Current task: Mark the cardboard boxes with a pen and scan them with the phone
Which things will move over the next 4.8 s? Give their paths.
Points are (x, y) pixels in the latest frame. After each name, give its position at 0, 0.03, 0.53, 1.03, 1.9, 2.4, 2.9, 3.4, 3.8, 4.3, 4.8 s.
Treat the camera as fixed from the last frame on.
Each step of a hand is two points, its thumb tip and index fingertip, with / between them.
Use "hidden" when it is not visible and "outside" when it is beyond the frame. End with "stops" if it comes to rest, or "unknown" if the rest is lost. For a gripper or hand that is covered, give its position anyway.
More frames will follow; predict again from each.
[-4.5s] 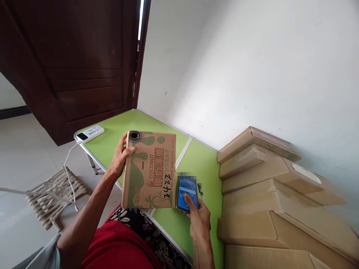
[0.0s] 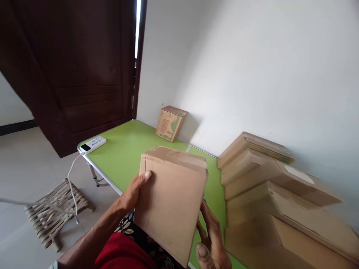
plain cardboard box with dented corner: (170, 203) (164, 201) (165, 182) (169, 180) (151, 178) (147, 213) (145, 226) (147, 240) (146, 246) (146, 248) (146, 250)
black and grey pen: (205, 209) (205, 209) (205, 209) (205, 209) (205, 209) (205, 209) (205, 209) (205, 209) (205, 209) (206, 207) (245, 235)
left hand: (151, 172)/(160, 173) (146, 168)/(156, 170) (141, 161)/(148, 164) (147, 197)/(152, 173) (138, 183)/(137, 157) (148, 176)/(138, 161) (165, 191)/(152, 179) (167, 200)/(159, 187) (169, 202)/(153, 199) (167, 200)/(153, 199) (172, 228)/(154, 197)
right hand: (201, 239)/(201, 202) (198, 232)/(198, 197) (186, 205)/(196, 187) (196, 183)/(185, 181) (192, 187)/(185, 178) (171, 179)/(167, 179) (168, 198)/(175, 187) (176, 199)/(175, 191) (176, 202)/(171, 193) (205, 208)/(211, 212) (212, 209)/(213, 212)

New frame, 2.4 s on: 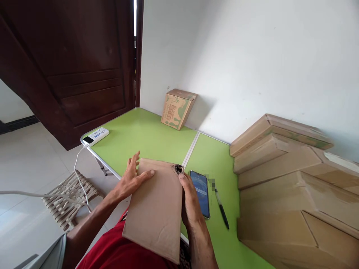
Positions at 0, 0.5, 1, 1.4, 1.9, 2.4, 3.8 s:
plain cardboard box with dented corner: (155, 208) (154, 222) (156, 235) (156, 241) (156, 242) (155, 244) (157, 235)
black and grey pen: (221, 207) (221, 207) (221, 207) (221, 207) (221, 201) (282, 245) (232, 200)
left hand: (155, 169)/(142, 152) (174, 185)/(158, 173) (176, 194)/(166, 181) (178, 195)/(161, 193) (176, 193)/(160, 193) (183, 223)/(161, 190) (184, 215)/(162, 192)
right hand: (181, 172)/(175, 171) (177, 193)/(184, 179) (187, 194)/(184, 183) (186, 196)/(180, 185) (217, 199)/(223, 202) (229, 204)/(229, 206) (220, 203)/(220, 209)

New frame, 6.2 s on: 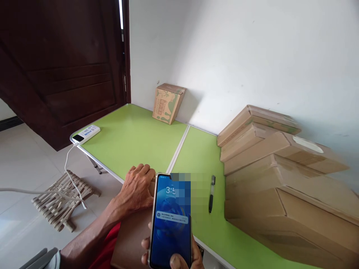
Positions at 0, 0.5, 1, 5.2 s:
plain cardboard box with dented corner: (135, 235) (148, 230) (148, 230) (162, 112)
cardboard box with round hole: (286, 223) (286, 223) (286, 223) (264, 264)
smartphone: hidden (200, 191) hidden (194, 186)
left hand: (157, 189)/(152, 185) (173, 200)/(153, 184) (170, 196)/(155, 181) (219, 250)/(202, 182)

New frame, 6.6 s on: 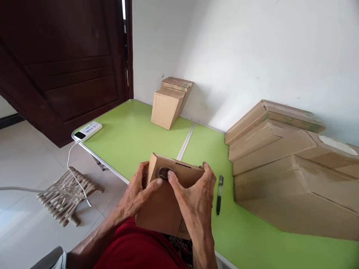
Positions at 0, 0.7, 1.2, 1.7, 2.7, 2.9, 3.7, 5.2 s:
cardboard box with round hole: (169, 194) (164, 195) (168, 193) (169, 197) (165, 198) (166, 199) (164, 199) (167, 190)
black and grey pen: (219, 195) (219, 195) (220, 194) (246, 200) (183, 180) (185, 182) (187, 172) (222, 187)
left hand: (160, 177)/(156, 165) (159, 177)/(153, 163) (157, 174)/(156, 167) (158, 180)/(156, 168) (160, 183)/(158, 169) (160, 182)/(157, 168) (160, 183)/(158, 168) (152, 175)/(152, 165)
right hand: (171, 169)/(203, 160) (168, 167)/(192, 162) (220, 199)/(224, 204) (213, 180)/(214, 183) (167, 171)/(166, 174) (167, 175)/(167, 179) (172, 164)/(172, 168) (199, 192)/(202, 189)

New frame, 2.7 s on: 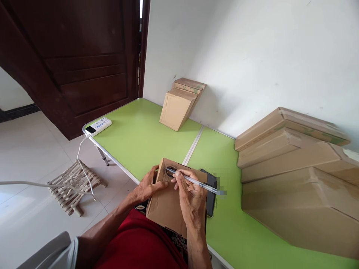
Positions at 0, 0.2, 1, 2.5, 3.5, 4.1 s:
cardboard box with round hole: (173, 198) (173, 198) (171, 198) (175, 190) (184, 195) (174, 193)
smartphone: (210, 192) (210, 192) (210, 192) (213, 195) (166, 179) (216, 183)
black and grey pen: (195, 182) (197, 184) (198, 174) (229, 193) stops
left hand: (168, 183)/(166, 168) (169, 182)/(165, 168) (168, 182)/(166, 168) (161, 174)/(160, 164) stops
right hand: (177, 171)/(175, 174) (178, 175)/(175, 179) (184, 165)/(182, 168) (208, 195)/(209, 193) (163, 189)/(166, 172) (218, 186)/(208, 181)

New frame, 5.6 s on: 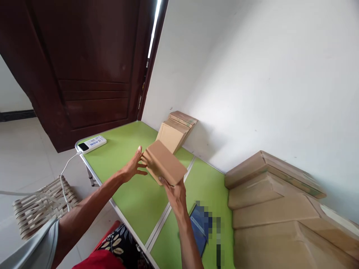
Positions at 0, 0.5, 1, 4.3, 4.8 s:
taped cardboard box with torn corner: (280, 248) (280, 248) (280, 248) (176, 213) (167, 216)
left hand: (142, 148)/(149, 154) (160, 149)/(152, 145) (155, 149)/(144, 144) (154, 172)/(163, 176) (147, 187)/(161, 171)

